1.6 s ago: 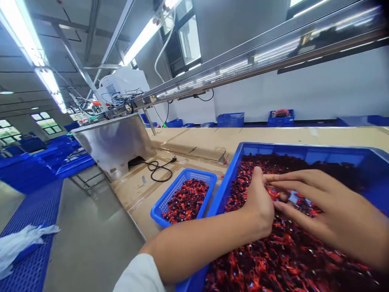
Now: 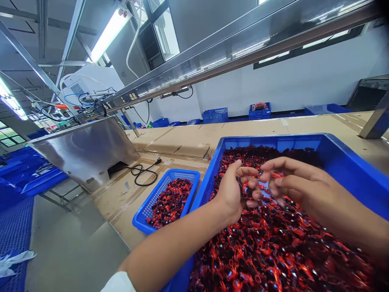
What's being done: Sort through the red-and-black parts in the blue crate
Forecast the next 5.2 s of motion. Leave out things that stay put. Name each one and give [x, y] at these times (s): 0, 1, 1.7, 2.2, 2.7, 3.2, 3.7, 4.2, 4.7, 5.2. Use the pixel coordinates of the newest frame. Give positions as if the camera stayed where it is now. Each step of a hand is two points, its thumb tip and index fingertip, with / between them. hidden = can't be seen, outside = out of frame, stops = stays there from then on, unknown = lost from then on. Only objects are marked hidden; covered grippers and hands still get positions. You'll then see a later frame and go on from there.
handful of red-and-black parts: [245, 188] [257, 199] [254, 196] [258, 200] [266, 199] [267, 199] [267, 197] [260, 198] [246, 192] [253, 191]
small bunch of red-and-black parts: [277, 178] hidden [293, 168] [283, 178] [284, 183] [281, 186] [277, 183] hidden hidden hidden
left hand: [241, 163]/[255, 173] [256, 168]/[268, 198] [268, 160]/[264, 188] [250, 154]/[265, 188] [260, 171]/[269, 195] [262, 170]/[271, 195] [268, 165]/[270, 191] [248, 157]/[280, 183] [221, 167]/[246, 175] [254, 191]/[262, 172]
right hand: [270, 176]/[263, 173] [258, 174]/[264, 190] [274, 152]/[281, 168] [265, 163]/[276, 180] [260, 165]/[284, 188] [258, 168]/[272, 185] [264, 171]/[271, 184] [267, 191]/[250, 183] [258, 182]/[271, 192] unknown

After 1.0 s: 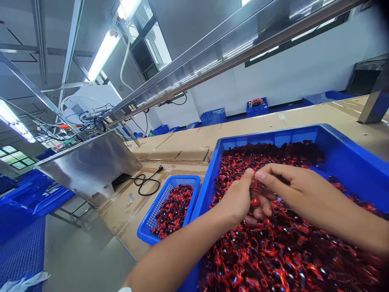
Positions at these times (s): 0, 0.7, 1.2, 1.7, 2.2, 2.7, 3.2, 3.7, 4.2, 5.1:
handful of red-and-black parts: [255, 200] [251, 197] [255, 201] [262, 199] [263, 199] [262, 197] [255, 199] [246, 192] [251, 192] [241, 179]
small bunch of red-and-black parts: hidden [286, 166] [279, 175] [280, 180] [279, 184] [275, 181] hidden hidden hidden [298, 165]
left hand: [252, 168]/[267, 198] [260, 160]/[261, 188] [242, 155]/[263, 187] [251, 172]/[267, 194] [253, 171]/[269, 194] [257, 166]/[267, 190] [238, 160]/[276, 181] [219, 170]/[244, 176] [251, 191]/[258, 171] [262, 187]/[259, 162]
right hand: [252, 175]/[262, 189] [265, 151]/[276, 166] [260, 162]/[272, 178] [255, 164]/[281, 185] [254, 167]/[270, 184] [261, 170]/[268, 183] [263, 191]/[246, 184] [254, 182]/[269, 190] unknown

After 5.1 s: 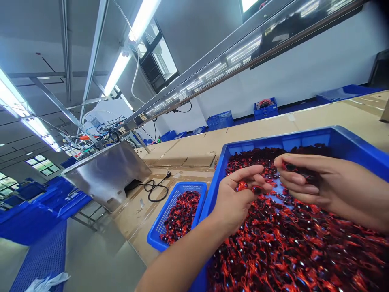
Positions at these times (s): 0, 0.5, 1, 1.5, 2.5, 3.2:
handful of red-and-black parts: [244, 187] [244, 188] [246, 186] [254, 192] hidden [251, 194]
small bunch of red-and-black parts: [302, 174] [290, 191] [283, 211] [279, 204] hidden hidden
left hand: [265, 196]/[262, 170] [259, 192]/[261, 168] [264, 190]/[257, 164] [265, 195]/[265, 170] [260, 188]/[271, 180] [265, 190]/[256, 163]
right hand: [277, 156]/[283, 170] [264, 175]/[259, 178] [258, 193]/[263, 206] [257, 178]/[258, 195] [266, 203]/[253, 204] [271, 185]/[253, 176]

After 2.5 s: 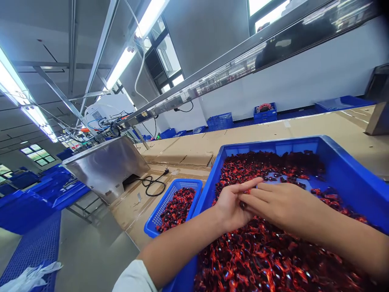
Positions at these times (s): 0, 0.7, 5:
left hand: [250, 187]/[260, 180] [252, 188]/[245, 164] unknown
right hand: [253, 200]/[242, 201] [257, 184]/[244, 176] [239, 224]/[249, 211]

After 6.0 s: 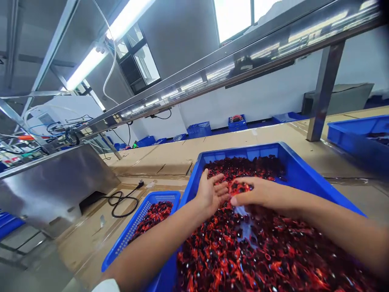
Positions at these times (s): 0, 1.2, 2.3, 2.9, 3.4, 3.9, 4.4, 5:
handful of red-and-black parts: hidden [236, 208] [233, 206] [234, 202] [235, 202] [228, 198] stops
small bunch of red-and-black parts: hidden hidden hidden [252, 171] [265, 183] hidden hidden [262, 189]
left hand: [209, 171]/[225, 175] [228, 191]/[249, 198] [228, 185]/[245, 195] [230, 183]/[244, 191] [229, 184]/[245, 193] [230, 180]/[237, 186] [229, 181]/[237, 187] [226, 183]/[238, 189]

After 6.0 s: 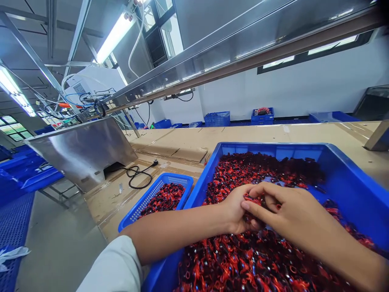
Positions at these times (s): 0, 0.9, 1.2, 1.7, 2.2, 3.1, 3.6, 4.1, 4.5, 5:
handful of red-and-black parts: [253, 208] [258, 204] [252, 207] [252, 208] [257, 202] [255, 209] [254, 202] [253, 201] [251, 201] [254, 196]
small bunch of red-and-black parts: [286, 185] [318, 200] hidden hidden hidden hidden [295, 197] [301, 197] [299, 193] hidden
left hand: [262, 192]/[262, 203] [265, 184]/[271, 199] [258, 183]/[262, 198] [259, 185]/[263, 202] [260, 185]/[276, 200] [267, 187]/[277, 202] [261, 185]/[269, 196] [261, 182]/[270, 196] [257, 181]/[270, 195] [269, 171]/[265, 192]
right hand: [246, 201]/[253, 204] [290, 168]/[297, 191] [253, 214]/[254, 208] [255, 210]/[250, 208] unknown

